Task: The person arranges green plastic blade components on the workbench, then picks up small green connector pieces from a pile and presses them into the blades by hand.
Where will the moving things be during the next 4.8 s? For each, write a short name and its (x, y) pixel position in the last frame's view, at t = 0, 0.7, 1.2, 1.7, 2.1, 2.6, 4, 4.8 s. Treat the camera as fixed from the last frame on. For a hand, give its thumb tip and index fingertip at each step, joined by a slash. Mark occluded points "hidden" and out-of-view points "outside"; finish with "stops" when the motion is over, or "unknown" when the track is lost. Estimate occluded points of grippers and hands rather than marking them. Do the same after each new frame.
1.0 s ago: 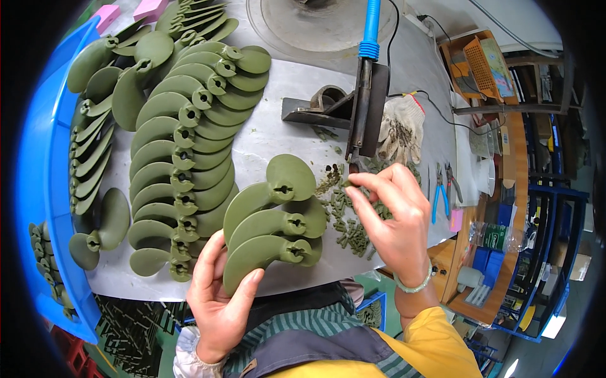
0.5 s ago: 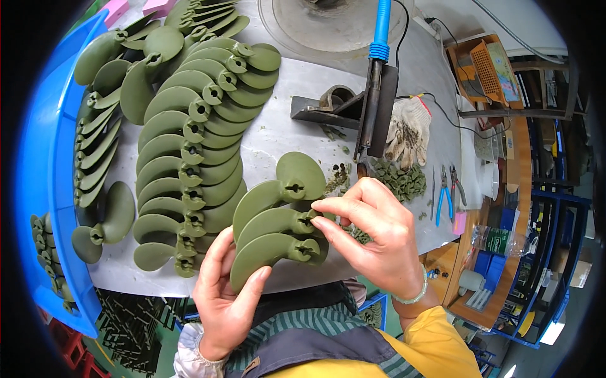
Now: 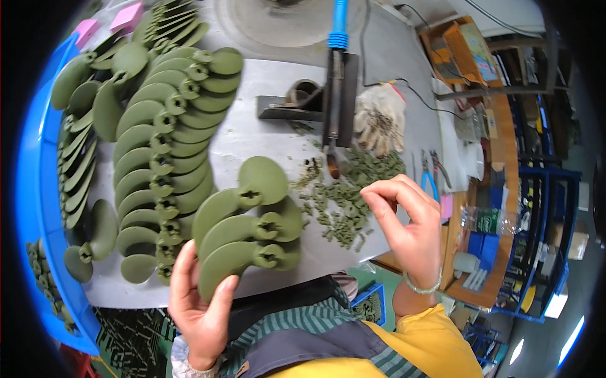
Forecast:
stack of three green plastic propellers: (249, 228) (240, 231) (247, 232) (250, 237) (259, 239) (264, 239) hidden (271, 241)
small green plastic connector piece: hidden hidden (381, 208) (356, 184) (339, 167) (334, 163) (335, 163) (293, 202)
left hand: (231, 281)/(190, 238) (220, 283)/(182, 242) (226, 281)/(188, 240) (227, 286)/(191, 244) (235, 287)/(201, 242) (242, 288)/(209, 240) unknown
right hand: (369, 200)/(370, 193) (363, 223)/(370, 213) (384, 214)/(385, 204) (364, 192)/(364, 180) (350, 175)/(353, 163) (345, 174)/(347, 161) (345, 172)/(349, 162) (309, 209)/(305, 191)

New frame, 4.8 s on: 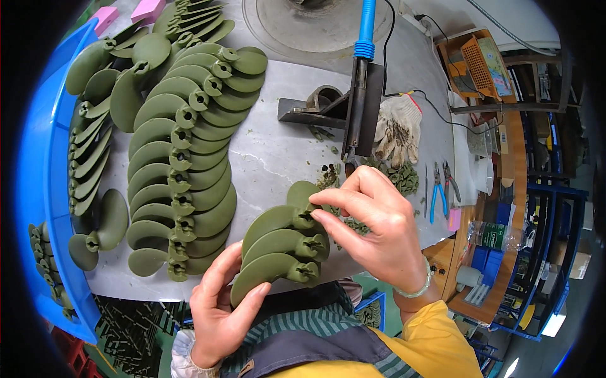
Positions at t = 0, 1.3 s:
stack of three green plastic propellers: (284, 244) (262, 274)
left hand: (264, 288)/(239, 239) (219, 312)/(194, 265)
right hand: (325, 215)/(323, 197) (347, 258)/(334, 239)

